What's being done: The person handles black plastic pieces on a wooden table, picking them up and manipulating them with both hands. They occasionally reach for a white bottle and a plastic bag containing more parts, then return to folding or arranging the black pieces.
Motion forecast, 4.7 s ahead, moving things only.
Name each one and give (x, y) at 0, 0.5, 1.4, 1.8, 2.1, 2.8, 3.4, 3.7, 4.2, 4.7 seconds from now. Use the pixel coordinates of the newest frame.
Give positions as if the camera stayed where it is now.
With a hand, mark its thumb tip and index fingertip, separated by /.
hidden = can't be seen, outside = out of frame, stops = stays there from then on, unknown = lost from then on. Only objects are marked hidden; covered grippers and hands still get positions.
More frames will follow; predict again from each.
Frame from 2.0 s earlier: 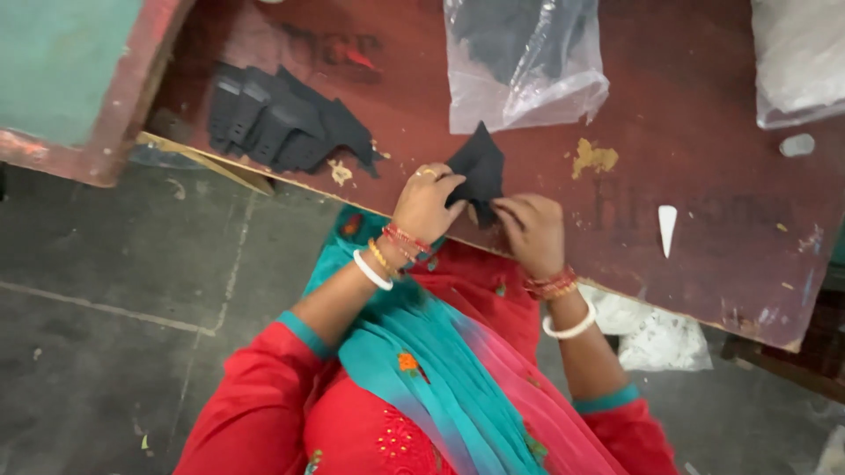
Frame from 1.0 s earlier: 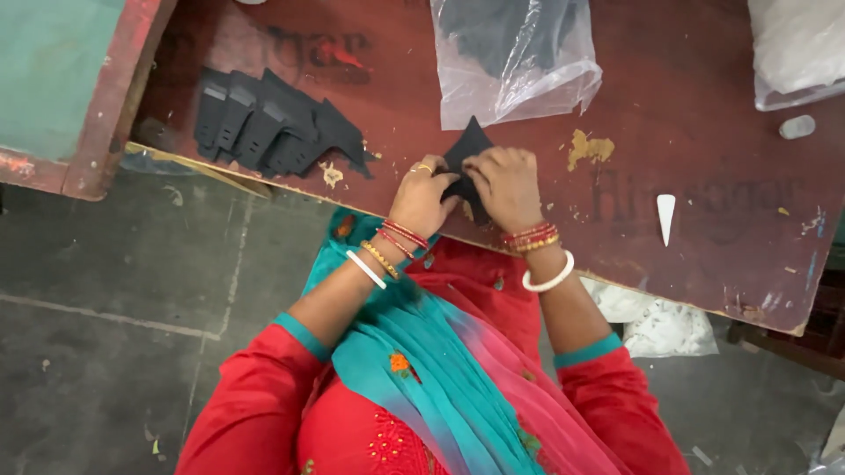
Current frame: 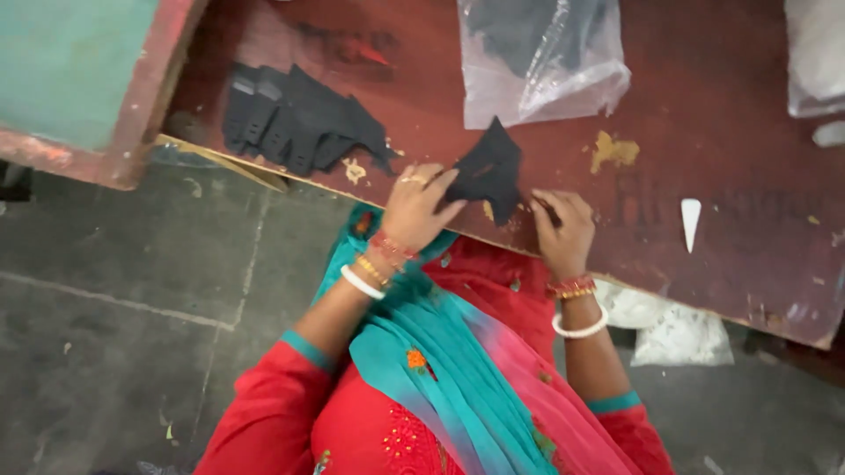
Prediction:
small dark applicator stick: (548, 212) (542, 210) (532, 205) (526, 200) (522, 197) (550, 216) (573, 232) (578, 237) (583, 237) (588, 238)
black Y-shaped piece: (490, 186) (479, 187) (358, 132) hidden hidden hidden hidden hidden hidden hidden
black Y-shaped piece: hidden hidden (489, 190) (474, 184) (486, 196) (488, 202) (489, 205) (435, 166) (325, 125) hidden
black Y-shaped piece: (495, 144) (495, 144) (495, 144) (495, 144) (495, 144) (481, 150) (483, 200) (413, 168) (309, 116) hidden
left hand: (460, 202)/(452, 170) (469, 199)/(468, 177) (458, 205)/(450, 171) (458, 197)/(456, 178) (464, 195)/(461, 170) (470, 175)/(461, 156) (472, 215)/(463, 194) (420, 183)/(413, 169) (343, 110)/(321, 89) outside
right hand: (536, 202)/(538, 192) (488, 187)/(483, 179) (517, 196)/(516, 183) (480, 181)/(477, 170) (508, 194)/(504, 184) (512, 181)/(508, 170) (562, 222)/(564, 212) (567, 225)/(569, 217) (575, 223)/(578, 214) (576, 224)/(581, 215)

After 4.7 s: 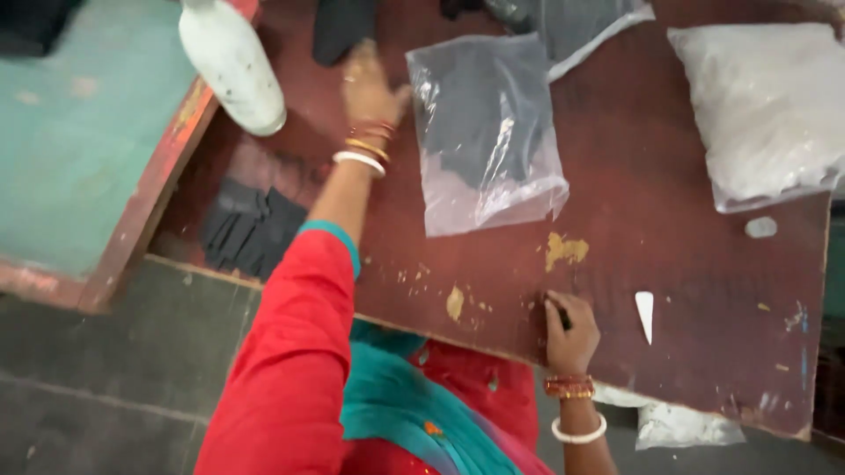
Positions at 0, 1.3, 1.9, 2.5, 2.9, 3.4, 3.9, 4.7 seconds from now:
small dark applicator stick: (561, 314) (563, 307) (565, 310) (547, 311) (535, 311) (520, 312) hidden hidden
stack of black cut pieces: (343, 26) (461, 135) (455, 244) (435, 237) stops
black Y-shaped piece: hidden hidden hidden (442, 292) (455, 281) (336, 235) (334, 238) hidden
black Y-shaped piece: hidden hidden hidden hidden hidden (467, 287) (455, 300) (454, 322)
left hand: (410, 88)/(363, 39) (469, 171)/(445, 110) (468, 291)/(446, 227) (442, 312)/(443, 286) (442, 310)/(435, 285) (400, 291)/(382, 270) (450, 316)/(450, 293) (429, 293)/(428, 269)
right hand: (549, 301)/(553, 292) (550, 295)/(554, 287) (553, 298)/(557, 290) (454, 295)/(452, 287) (480, 308)/(478, 299) (508, 308)/(508, 294) (467, 299)/(465, 290) (445, 281)/(441, 272)

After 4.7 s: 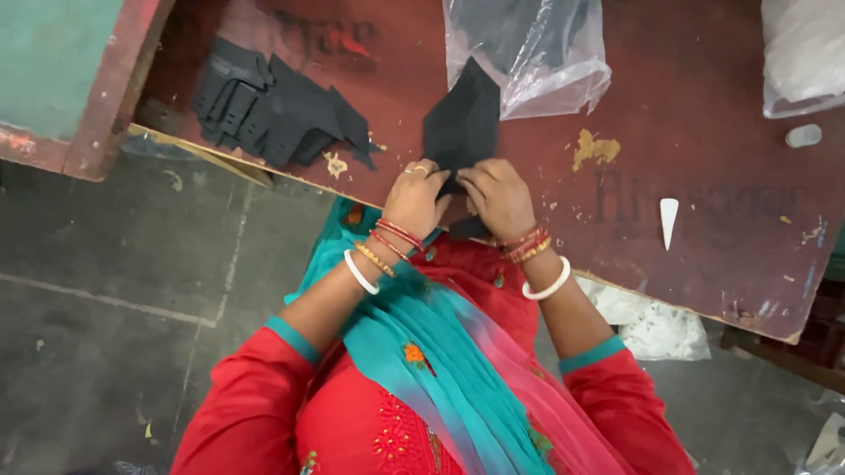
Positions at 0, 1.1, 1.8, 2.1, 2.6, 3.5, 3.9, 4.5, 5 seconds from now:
small dark applicator stick: hidden (563, 236) (554, 229) (504, 205) hidden hidden hidden hidden (547, 202)
black Y-shaped piece: (471, 228) (479, 222) (342, 124) (339, 114) hidden hidden hidden hidden hidden
black Y-shaped piece: (453, 182) (468, 179) (334, 117) (326, 107) hidden hidden hidden hidden hidden
black Y-shaped piece: hidden hidden (465, 177) (476, 193) (480, 195) (464, 231) (464, 231) (464, 231) (449, 209)
black Y-shaped piece: hidden hidden hidden hidden hidden (464, 172) (464, 174) (461, 168) (448, 195)
left hand: (447, 198)/(448, 171) (453, 237)/(461, 222) (408, 178)/(393, 147) (457, 211)/(461, 187) (455, 214)/(457, 194) (448, 198)/(452, 173) (447, 197)/(448, 172) (441, 189)/(436, 159) (423, 222)/(421, 193)
right hand: (467, 185)/(462, 174) (550, 224)/(554, 217) (543, 217)/(547, 209) (492, 199)/(489, 191) (487, 222)/(481, 213) (471, 205)/(466, 193) (475, 206)/(468, 193) (492, 198)/(495, 187) (533, 193)/(536, 186)

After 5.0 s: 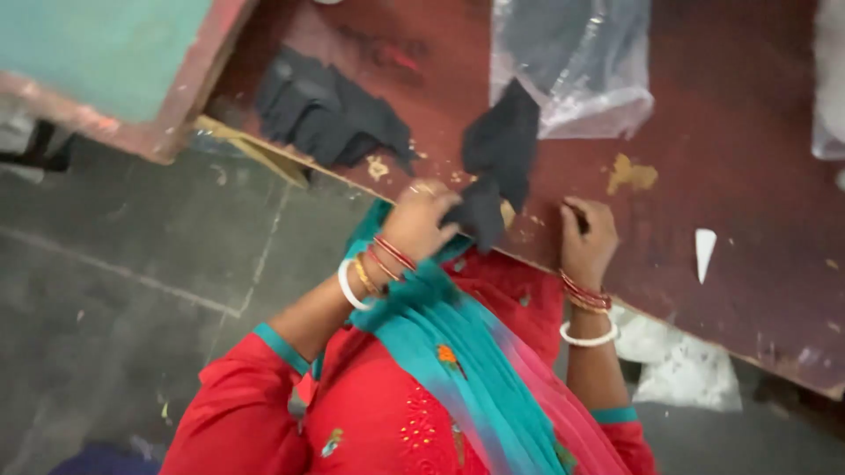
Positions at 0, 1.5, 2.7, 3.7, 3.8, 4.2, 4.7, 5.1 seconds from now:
white plastic bottle: hidden (467, 82) (415, 6) (407, 20) stops
small dark applicator stick: (578, 218) (576, 131) (576, 98) (554, 177) (552, 183) (547, 204) (565, 213) (579, 220)
black Y-shaped piece: hidden (496, 191) (496, 191) (500, 199) (503, 205) (500, 222) stops
left hand: (454, 228)/(455, 200) (454, 128)/(480, 56) (442, 36)/outside (483, 224)/(489, 198) (492, 217)/(491, 193) (479, 197)/(480, 167) (477, 193)/(478, 165) (490, 199)/(484, 168)
right hand: (565, 208)/(568, 202) (559, 130)/(566, 111) (553, 89)/(553, 69) (509, 228)/(500, 213) (526, 234)/(518, 219) (536, 201)/(533, 184) (507, 191)/(496, 177) (569, 210)/(569, 195)

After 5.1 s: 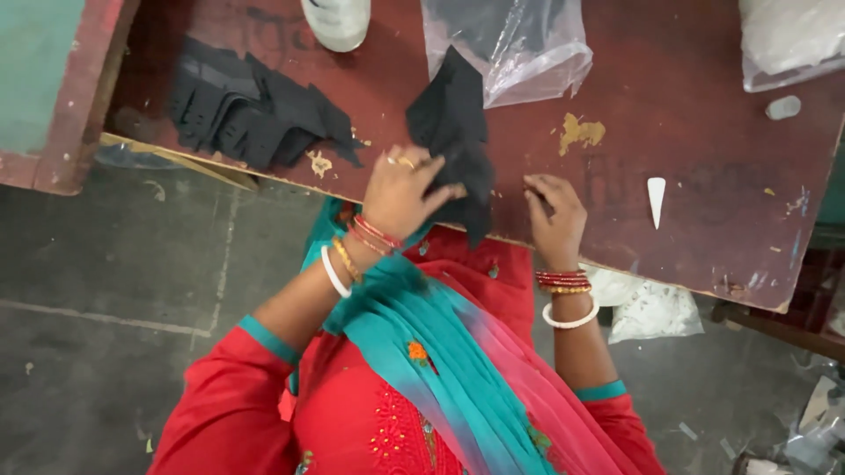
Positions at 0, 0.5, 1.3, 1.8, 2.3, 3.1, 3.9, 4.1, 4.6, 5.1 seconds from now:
black Y-shaped piece: (467, 215) (451, 207) (199, 69) (176, 74) hidden hidden hidden hidden hidden hidden
black Y-shaped piece: (465, 175) (450, 181) (199, 63) (176, 68) hidden hidden hidden hidden hidden hidden
black Y-shaped piece: hidden hidden (454, 174) (443, 176) (430, 157) (286, 100) hidden hidden hidden hidden
black Y-shaped piece: hidden hidden hidden hidden (469, 182) (444, 176) (326, 111) (333, 108) stops
black Y-shaped piece: hidden hidden hidden hidden hidden hidden hidden (470, 140) (469, 167) (342, 134)
black Y-shaped piece: hidden hidden hidden hidden hidden hidden hidden (474, 147) (464, 191) (481, 184)
left hand: (451, 192)/(441, 160) (431, 229)/(426, 205) (235, 98)/(199, 83) (431, 199)/(426, 176) (408, 190)/(397, 163) (437, 201)/(431, 177) (408, 152)/(390, 130) (457, 168)/(445, 151) (453, 206)/(454, 179) (367, 164)/(335, 125)
right hand: (530, 193)/(529, 179) (535, 200)/(537, 189) (541, 201)/(544, 188) (462, 178)/(454, 165) (519, 205)/(516, 192) (464, 180)/(455, 167) (524, 198)/(526, 183) (519, 196)/(517, 181) (478, 189)/(470, 178) (525, 206)/(522, 193)

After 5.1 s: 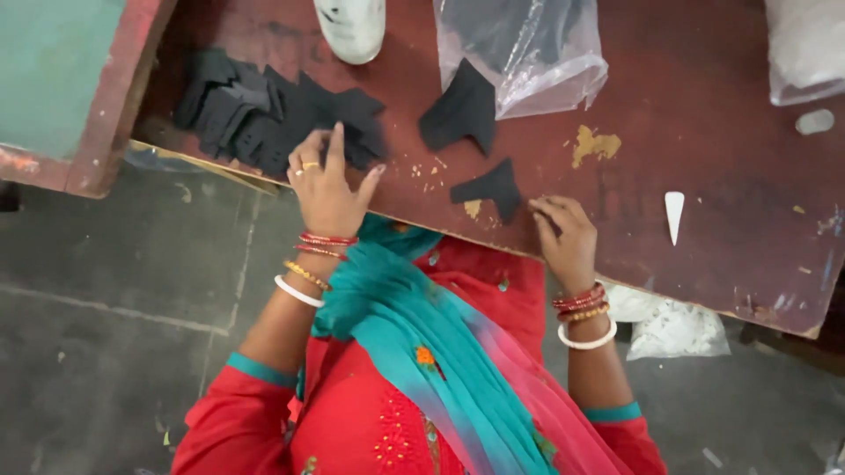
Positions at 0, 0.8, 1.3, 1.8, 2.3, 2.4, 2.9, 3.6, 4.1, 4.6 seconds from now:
small dark applicator stick: (549, 223) (539, 225) (534, 208) (528, 205) (522, 202) (523, 205) (529, 222) hidden hidden (546, 195)
black Y-shaped piece: (357, 139) (345, 124) hidden hidden hidden hidden hidden hidden hidden hidden
black Y-shaped piece: (492, 189) (449, 170) (348, 115) hidden hidden hidden hidden hidden hidden hidden
black Y-shaped piece: hidden hidden (486, 148) (478, 180) (377, 150) (378, 149) (378, 149) hidden hidden hidden
black Y-shaped piece: hidden hidden hidden (488, 165) (488, 165) (476, 184) (469, 173) (378, 156) (378, 156) hidden
black Y-shaped piece: hidden hidden hidden (489, 146) (489, 146) (489, 146) (489, 146) (487, 160) (474, 167) (435, 151)
left hand: (380, 168)/(350, 130) (433, 188)/(426, 173) (463, 158)/(459, 132) (467, 203)/(466, 169) (455, 197)/(437, 168) (473, 206)/(462, 185) (458, 191)/(447, 169) (474, 191)/(463, 174) (480, 192)/(456, 175) (434, 174)/(418, 154)
right hand: (537, 211)/(534, 199) (524, 219)/(523, 206) (522, 197)/(520, 183) (487, 192)/(480, 180) (515, 198)/(511, 187) (493, 188)/(488, 178) (520, 215)/(515, 203) (503, 192)/(494, 180) (490, 156)/(482, 143) (534, 188)/(530, 175)

